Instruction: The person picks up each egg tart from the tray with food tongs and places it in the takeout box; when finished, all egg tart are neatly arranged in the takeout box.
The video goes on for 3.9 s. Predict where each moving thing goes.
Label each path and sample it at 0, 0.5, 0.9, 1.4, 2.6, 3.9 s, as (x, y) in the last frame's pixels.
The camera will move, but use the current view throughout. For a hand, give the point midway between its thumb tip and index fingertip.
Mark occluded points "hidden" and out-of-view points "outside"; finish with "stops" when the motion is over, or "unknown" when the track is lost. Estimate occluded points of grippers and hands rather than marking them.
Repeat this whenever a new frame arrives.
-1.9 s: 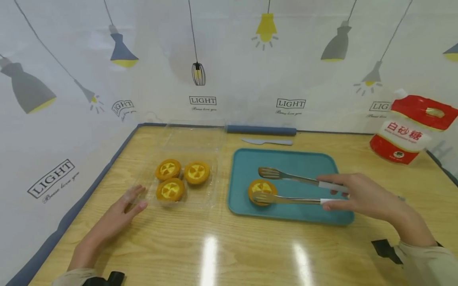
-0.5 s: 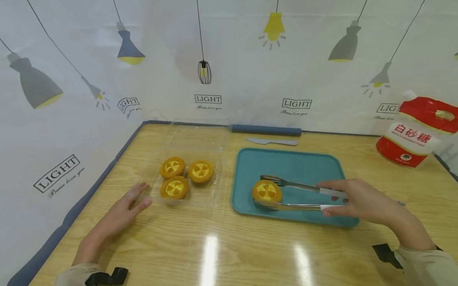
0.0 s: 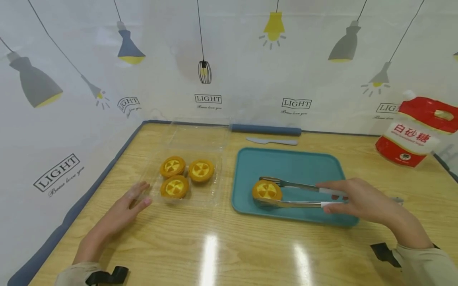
metal food tongs with white grips: (322, 197) (323, 191) (300, 180) (263, 176) (249, 179) (251, 172)
yellow egg tart: (267, 192) (265, 185) (241, 175) (208, 178) (200, 184) (202, 190)
right hand: (315, 196) (314, 190) (293, 178) (258, 175) (245, 178) (244, 174)

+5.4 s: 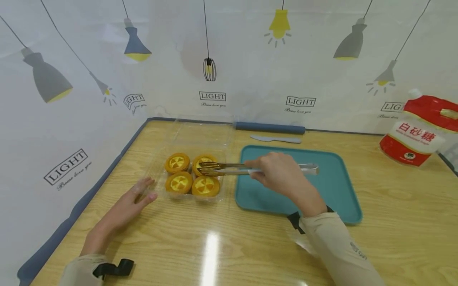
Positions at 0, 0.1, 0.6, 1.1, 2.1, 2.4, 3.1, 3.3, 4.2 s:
metal food tongs with white grips: (253, 168) (253, 168) (253, 167) (253, 167) (310, 159) (345, 161) (386, 177) (396, 177) (403, 183)
right hand: (246, 170) (246, 169) (245, 169) (245, 169) (303, 159) (335, 162) (374, 176) (385, 176) (393, 182)

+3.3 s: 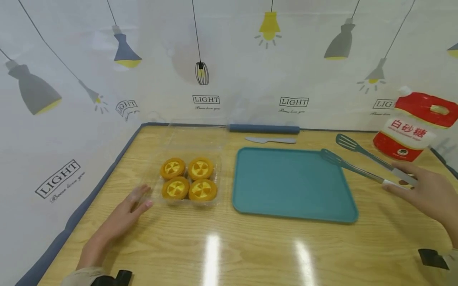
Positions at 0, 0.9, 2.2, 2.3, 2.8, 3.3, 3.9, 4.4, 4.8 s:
metal food tongs with white grips: (389, 176) (396, 181) (395, 191) (395, 191) (394, 192) stops
right hand: (378, 174) (387, 178) (385, 189) (385, 191) (384, 192) (387, 183) (288, 140) (235, 137) (224, 145)

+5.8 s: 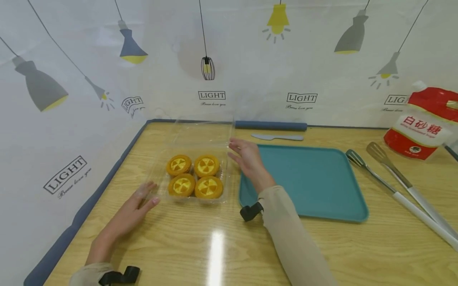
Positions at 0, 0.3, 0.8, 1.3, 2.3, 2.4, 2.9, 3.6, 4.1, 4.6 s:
right hand: (232, 141) (233, 142) (234, 141) (237, 137) (242, 142) (241, 143) (234, 148) (230, 152) (234, 153) (234, 149)

